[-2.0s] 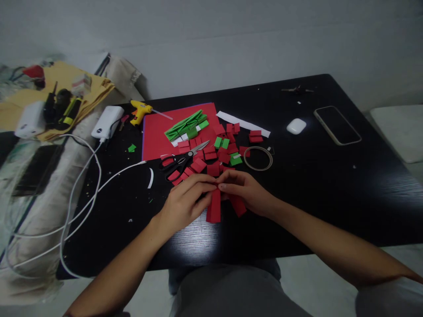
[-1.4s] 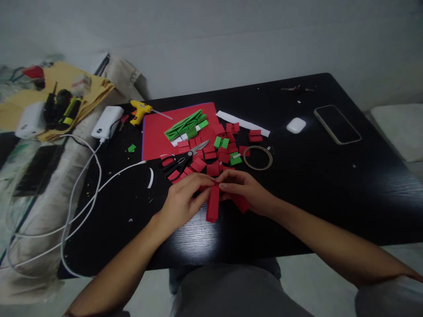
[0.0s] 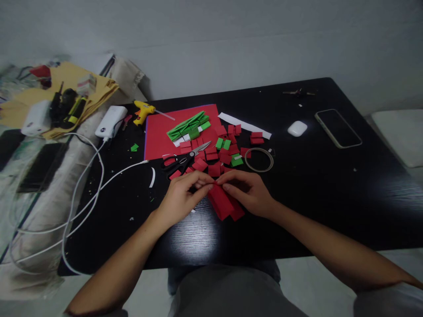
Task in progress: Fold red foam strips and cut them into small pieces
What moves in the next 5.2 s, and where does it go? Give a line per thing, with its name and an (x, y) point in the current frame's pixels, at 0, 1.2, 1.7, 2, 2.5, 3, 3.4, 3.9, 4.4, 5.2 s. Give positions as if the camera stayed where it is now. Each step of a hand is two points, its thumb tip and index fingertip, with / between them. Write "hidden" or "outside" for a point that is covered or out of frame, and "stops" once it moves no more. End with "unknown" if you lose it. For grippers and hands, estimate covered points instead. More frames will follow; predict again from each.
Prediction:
right hand: (222, 186)/(217, 185) (219, 183)/(223, 180) (220, 183)/(225, 179) (218, 185)/(224, 182) (219, 185)/(223, 182) (220, 185)/(220, 182) (220, 185)/(219, 183) (220, 185)/(221, 182) (219, 187)/(217, 181) (219, 190)/(216, 186)

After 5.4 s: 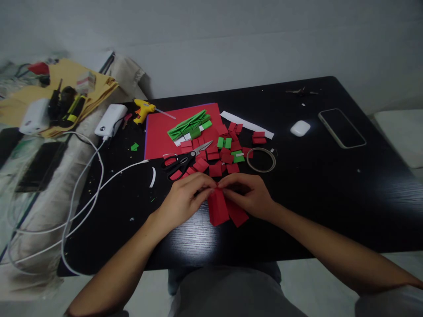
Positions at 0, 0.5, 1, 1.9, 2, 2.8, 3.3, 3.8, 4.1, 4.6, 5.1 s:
red foam strip: (220, 204) (219, 205) (223, 210) (224, 213) (224, 213) (224, 214) (223, 213) (226, 210) (224, 208) (216, 207) (217, 206)
left hand: (212, 189)/(218, 189) (211, 188)/(216, 188) (214, 193)/(217, 194) (214, 202)/(215, 195) (215, 202)/(215, 197) (218, 202)/(215, 199) (214, 201)/(215, 200) (215, 197)/(212, 193) (214, 195)/(212, 192) (210, 194)/(211, 190) (211, 188)/(218, 187)
right hand: (221, 191)/(218, 189) (221, 191)/(219, 189) (226, 199)/(215, 199) (223, 205)/(221, 199) (223, 205)/(221, 199) (221, 208)/(220, 199) (219, 210)/(219, 199) (221, 198)/(219, 195) (222, 196)/(220, 194) (222, 194)/(216, 194) (222, 193)/(219, 189)

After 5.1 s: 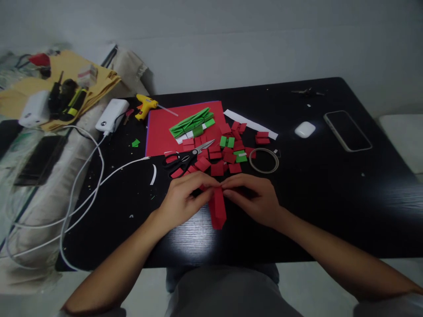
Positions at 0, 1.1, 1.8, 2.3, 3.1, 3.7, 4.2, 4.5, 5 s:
red foam strip: (218, 206) (222, 208) (216, 206) (219, 205) (224, 205) (229, 214) (226, 219) (225, 230) (217, 217)
left hand: (213, 188)/(220, 187) (213, 192)/(219, 190) (211, 191)/(218, 187) (212, 192)/(220, 187) (214, 190)/(214, 182) (215, 194)/(218, 193) (212, 201)/(218, 198) (212, 206)/(220, 205) (203, 211)/(212, 207)
right hand: (224, 193)/(221, 189) (223, 192)/(221, 188) (222, 191)/(222, 188) (222, 192)/(221, 189) (223, 191)/(223, 185) (220, 204)/(219, 188) (223, 204)/(221, 199) (224, 211)/(221, 207) (226, 204)/(222, 200)

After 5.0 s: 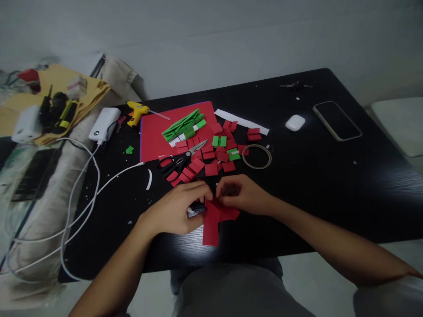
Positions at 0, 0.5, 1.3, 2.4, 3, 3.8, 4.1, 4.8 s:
red foam strip: (214, 217) (210, 217) (213, 196) (214, 191) (215, 189) (217, 187) (215, 189) (216, 191)
left hand: (200, 212)/(208, 207) (213, 208)/(205, 209) (218, 192)/(209, 188) (213, 188)/(204, 187) (210, 182)/(202, 187) (214, 188)/(205, 183) (212, 190)/(209, 180) (203, 187)/(214, 189)
right hand: (221, 203)/(218, 199) (224, 216)/(216, 210) (217, 198)/(212, 184) (218, 195)/(218, 181) (216, 193)/(214, 179) (215, 194)/(212, 178) (216, 191)/(217, 182) (218, 181)/(222, 172)

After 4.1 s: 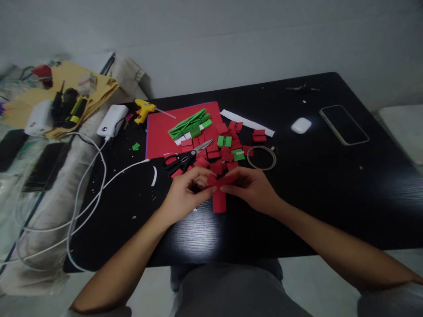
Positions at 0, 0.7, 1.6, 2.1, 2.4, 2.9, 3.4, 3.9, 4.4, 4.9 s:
red foam strip: (219, 188) (220, 190) (223, 185) (221, 185) (221, 185) (222, 187) (222, 180) (222, 181) (223, 184) (226, 183)
left hand: (216, 188)/(214, 179) (207, 185)/(219, 187) (218, 182)/(215, 185) (219, 180)/(214, 185) (216, 180)/(215, 184) (217, 182)/(216, 186) (217, 184)/(216, 177) (216, 181)/(214, 185) (217, 180)/(216, 188) (215, 181)/(214, 189)
right hand: (220, 190)/(221, 182) (223, 180)/(226, 172) (223, 180)/(233, 172) (220, 180)/(221, 184) (221, 180)/(221, 184) (220, 182)/(223, 182) (221, 180)/(224, 181) (220, 181)/(224, 184) (217, 186)/(224, 188) (220, 182)/(221, 182)

